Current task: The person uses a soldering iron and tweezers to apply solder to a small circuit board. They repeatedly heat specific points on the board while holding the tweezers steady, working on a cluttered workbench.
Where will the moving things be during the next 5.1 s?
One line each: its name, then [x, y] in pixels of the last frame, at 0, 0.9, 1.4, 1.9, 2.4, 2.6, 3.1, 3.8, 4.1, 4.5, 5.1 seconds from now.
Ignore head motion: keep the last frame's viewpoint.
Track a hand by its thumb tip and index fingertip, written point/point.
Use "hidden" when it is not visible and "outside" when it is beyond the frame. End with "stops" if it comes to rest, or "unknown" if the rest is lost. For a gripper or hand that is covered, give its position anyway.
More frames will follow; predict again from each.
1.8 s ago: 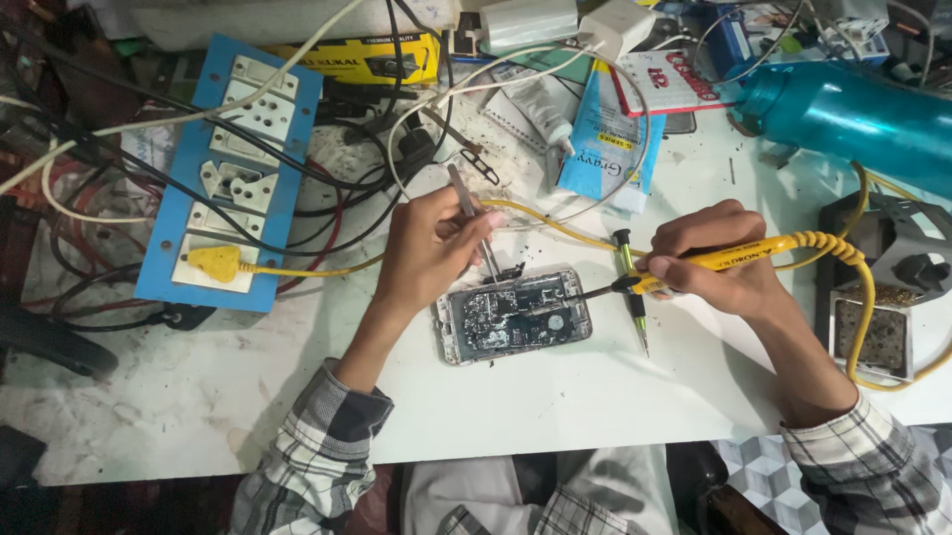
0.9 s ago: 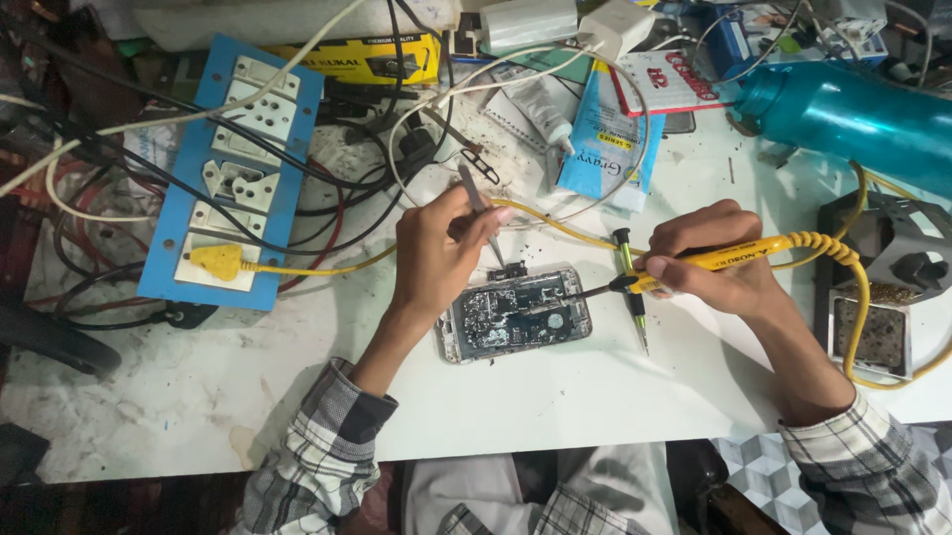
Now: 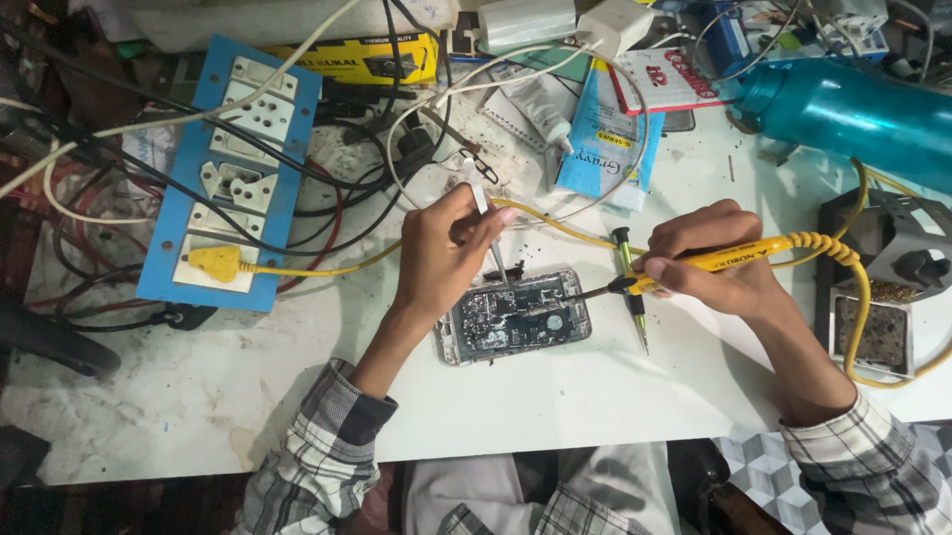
metal tweezers: [485, 218] [484, 210] [493, 223] [483, 218] [476, 231] [481, 236] [482, 237] [492, 250] [486, 247] stops
small flex cable component: [506, 273] [508, 252] [509, 260] [500, 269] [503, 304] [506, 310] stops
left hand: [509, 213]/[490, 220] [509, 209]/[492, 208] [520, 226]/[502, 226] [506, 216]/[494, 222] [497, 218]/[496, 218] [503, 222]/[497, 231] [504, 223]/[498, 227] [513, 244]/[505, 248] [506, 232]/[503, 234] [512, 235]/[504, 235] [505, 240]/[485, 238]

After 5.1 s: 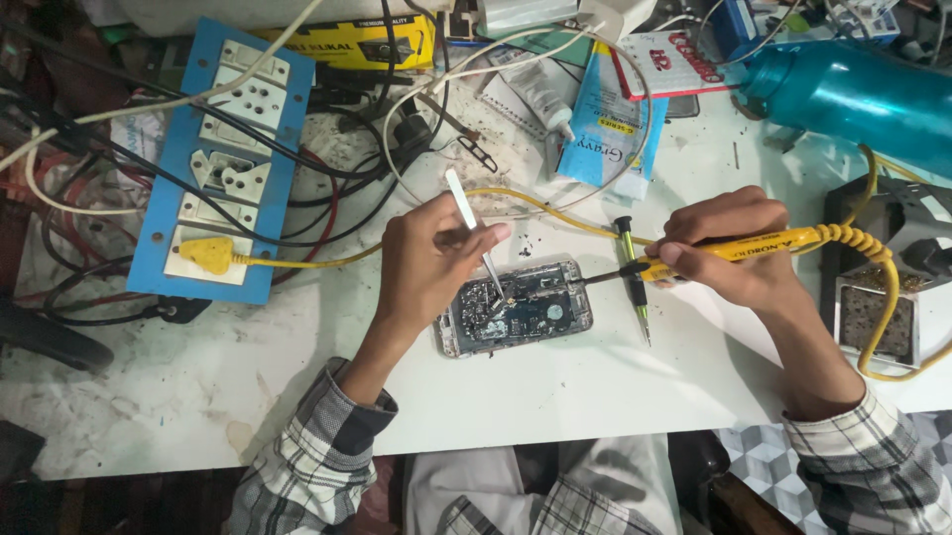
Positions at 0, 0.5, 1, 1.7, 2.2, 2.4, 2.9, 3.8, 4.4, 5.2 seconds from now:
yellow soldering iron: [717, 253] [717, 254] [726, 252] [731, 247] [739, 251] [736, 254] [728, 255] [725, 259] stops
metal tweezers: [476, 233] [475, 227] [494, 217] [527, 217] [524, 216] [523, 215] [517, 215] [513, 237] [497, 225] [489, 219]
left hand: [503, 228]/[482, 226] [499, 217]/[487, 222] [516, 200]/[496, 227] [551, 204]/[522, 229] [550, 201]/[531, 222] [546, 201]/[535, 213] [540, 197]/[520, 220] [547, 246]/[500, 241] [530, 226]/[494, 228] [514, 206]/[499, 212]
right hand: [668, 246]/[671, 261] [664, 249]/[667, 261] [681, 245]/[682, 254] [689, 242]/[686, 250] [696, 247]/[690, 245] [693, 250]/[685, 249] [682, 252]/[675, 256] [676, 254]/[672, 261] stops

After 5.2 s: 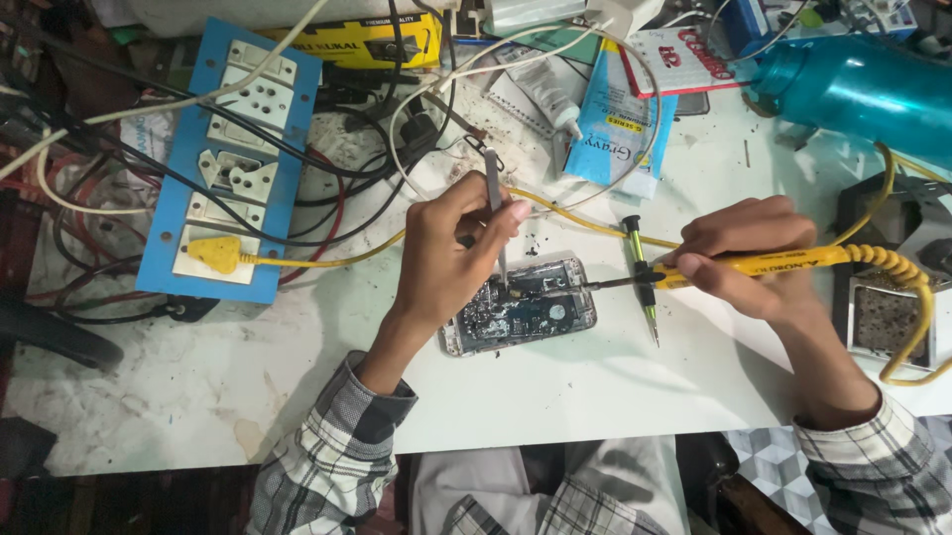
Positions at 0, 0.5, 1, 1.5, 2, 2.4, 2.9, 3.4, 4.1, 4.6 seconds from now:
metal tweezers: [498, 218] [504, 223] [504, 218] [506, 225] [502, 217] [495, 216] [494, 216] [464, 220] [476, 223] [486, 218]
left hand: [523, 205]/[508, 211] [531, 213]/[512, 217] [521, 205]/[509, 214] [526, 217]/[511, 228] [523, 225]/[507, 222] [499, 216]/[503, 208] [503, 225]/[507, 204] [475, 231]/[471, 213] [486, 231]/[488, 213] [496, 220]/[494, 214]

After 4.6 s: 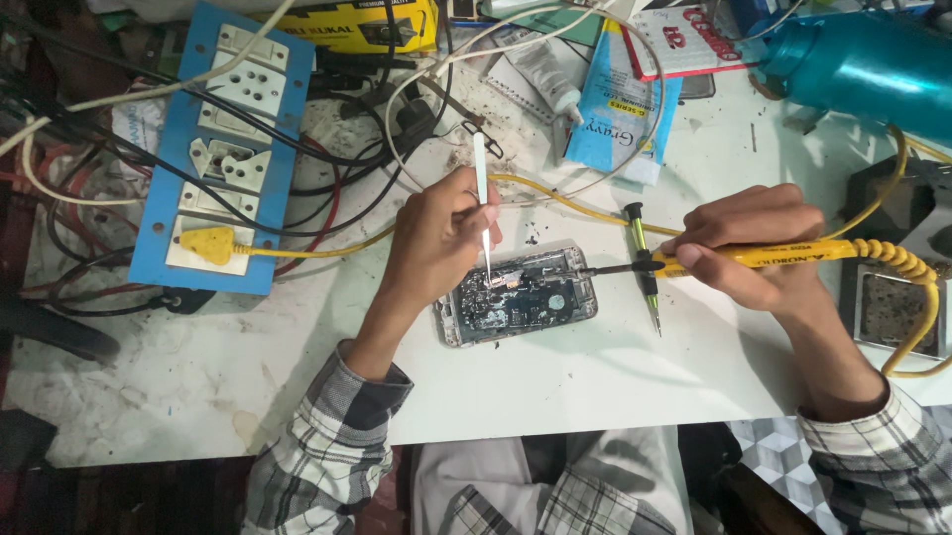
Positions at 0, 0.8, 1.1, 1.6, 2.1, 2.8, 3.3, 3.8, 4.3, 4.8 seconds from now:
yellow soldering iron: [741, 257] [742, 261] [740, 263] [745, 256] [744, 260] [753, 263] [722, 271] [716, 271] [719, 272] [709, 275]
right hand: [689, 247]/[680, 252] [687, 249]/[679, 250] [686, 255]/[678, 255] [691, 243]/[699, 256] [691, 249]/[689, 252] [696, 248]/[704, 263] [666, 262]/[669, 271] [662, 261]/[663, 270] [666, 263]/[671, 276] [653, 272]/[654, 275]

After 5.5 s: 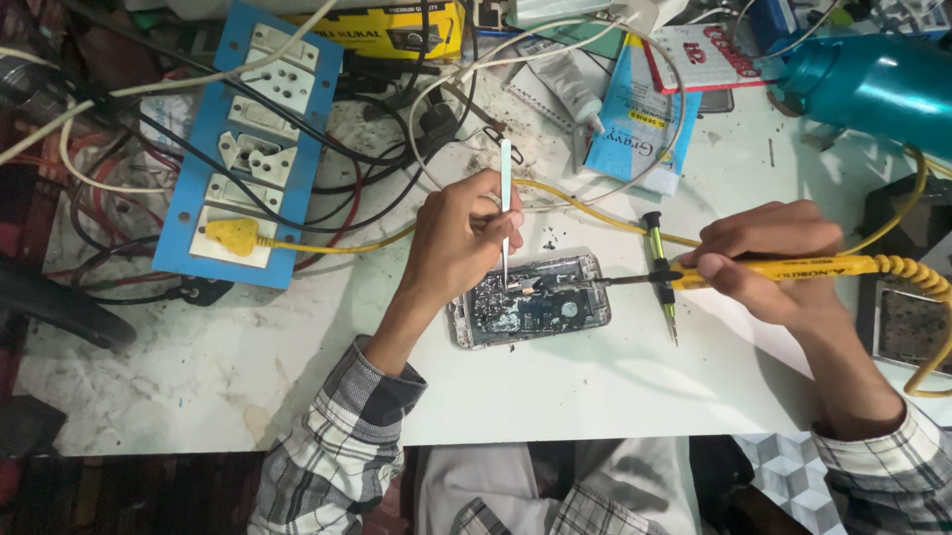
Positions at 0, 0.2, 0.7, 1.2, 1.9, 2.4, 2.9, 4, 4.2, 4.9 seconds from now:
yellow soldering iron: [760, 270] [762, 274] [767, 273] [764, 278] [763, 284] [765, 297] [763, 296] [762, 296] [760, 294] [776, 285]
right hand: [706, 260]/[704, 264] [707, 260]/[709, 267] [711, 258]/[710, 263] [710, 268]/[708, 273] [708, 267]/[714, 281] [701, 278]/[705, 283] [706, 283]/[704, 281] [696, 290]/[702, 285] [692, 293]/[695, 281] [722, 276]/[719, 282]

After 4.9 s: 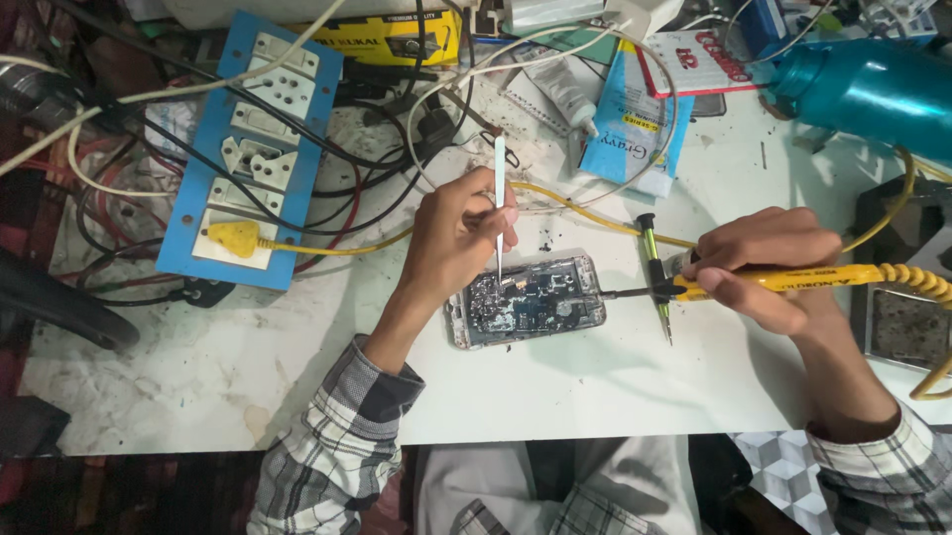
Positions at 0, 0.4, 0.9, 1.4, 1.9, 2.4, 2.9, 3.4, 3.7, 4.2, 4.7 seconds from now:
yellow soldering iron: [763, 281] [769, 273] [779, 261] [773, 263] [771, 264] [745, 276] [750, 273] [751, 275] [751, 272] [749, 274] [742, 274]
right hand: [711, 273]/[708, 279] [718, 263]/[715, 267] [736, 251]/[731, 255] [723, 252]/[719, 260] [721, 253]/[717, 260] [686, 261]/[687, 268] [696, 259]/[695, 266] [698, 260]/[699, 270] [694, 258]/[695, 265] [693, 259]/[694, 267] [684, 270]/[688, 272]

